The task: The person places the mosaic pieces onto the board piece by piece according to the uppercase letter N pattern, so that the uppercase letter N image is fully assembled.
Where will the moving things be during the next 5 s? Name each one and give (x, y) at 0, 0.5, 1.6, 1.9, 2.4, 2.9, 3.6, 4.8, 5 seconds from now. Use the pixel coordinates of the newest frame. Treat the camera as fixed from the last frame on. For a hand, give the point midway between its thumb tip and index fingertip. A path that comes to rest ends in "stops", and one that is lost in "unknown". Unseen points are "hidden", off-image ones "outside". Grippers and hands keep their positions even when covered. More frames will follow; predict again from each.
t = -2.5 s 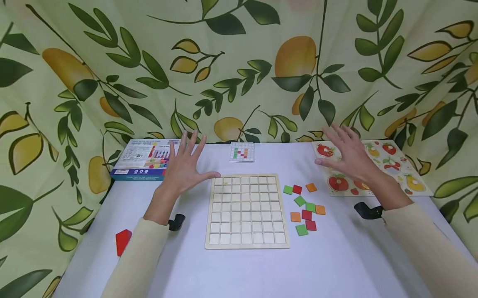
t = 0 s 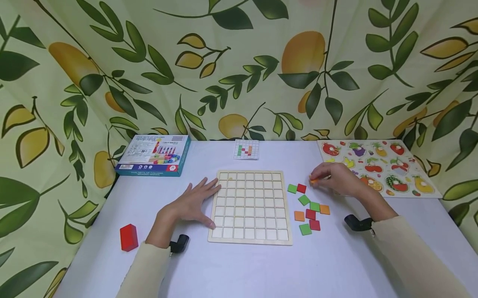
orange square tile: (314, 181) (307, 179) (266, 178) (261, 185) (258, 192) stops
right hand: (316, 183) (311, 180) (269, 181) (263, 187) (260, 195) (261, 196) (261, 196) (301, 182) (311, 189)

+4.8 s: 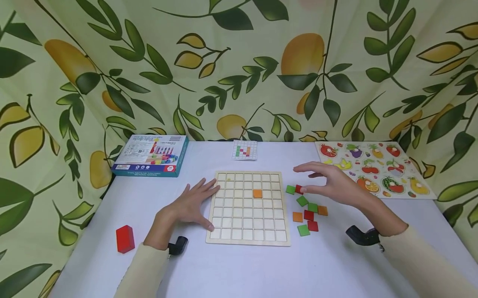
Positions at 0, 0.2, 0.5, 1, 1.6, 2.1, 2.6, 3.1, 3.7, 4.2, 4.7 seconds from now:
orange square tile: (323, 210) (323, 210) (323, 210) (323, 210) (322, 210) (322, 210) (323, 202) (307, 191) (281, 192) (264, 197) (258, 202)
right hand: (300, 182) (309, 190) (318, 200) (321, 212) (322, 214) (323, 213) (324, 206) (309, 195) (284, 195) (266, 200) (259, 206)

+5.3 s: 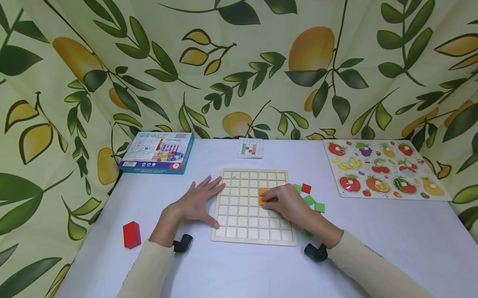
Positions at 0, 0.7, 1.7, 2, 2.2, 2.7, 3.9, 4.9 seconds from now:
orange square tile: (304, 217) (304, 217) (304, 217) (304, 217) (304, 217) (304, 217) (305, 216) (284, 205)
right hand: (264, 206) (265, 206) (285, 192) (297, 204) (303, 211) (307, 218) (305, 221) (286, 210)

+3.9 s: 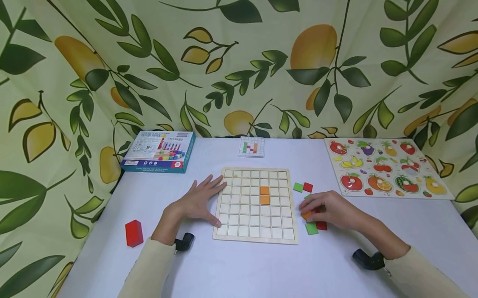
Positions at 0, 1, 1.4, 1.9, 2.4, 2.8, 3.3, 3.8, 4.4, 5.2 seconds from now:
orange square tile: (307, 214) (285, 204) (275, 204) (266, 209) stops
right hand: (307, 220) (288, 209) (277, 209) (267, 214) (265, 215) (265, 216) (265, 217) (267, 214) (290, 200) (311, 187)

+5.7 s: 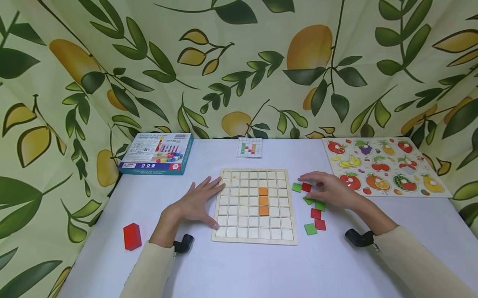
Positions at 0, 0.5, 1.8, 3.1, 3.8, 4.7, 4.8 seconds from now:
red square tile: (306, 187) (307, 188) (307, 189) (296, 196) (275, 212) (264, 223) (264, 223)
right hand: (306, 189) (307, 191) (309, 194) (295, 202) (278, 217) (265, 228) (265, 228)

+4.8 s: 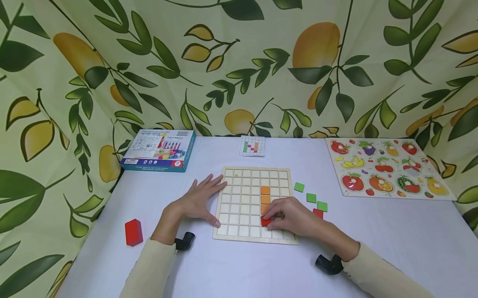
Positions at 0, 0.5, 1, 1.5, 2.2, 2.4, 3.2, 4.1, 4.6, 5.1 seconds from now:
right hand: (267, 227) (267, 227) (266, 227) (266, 228) (268, 227) (272, 223) (309, 204) (317, 217) stops

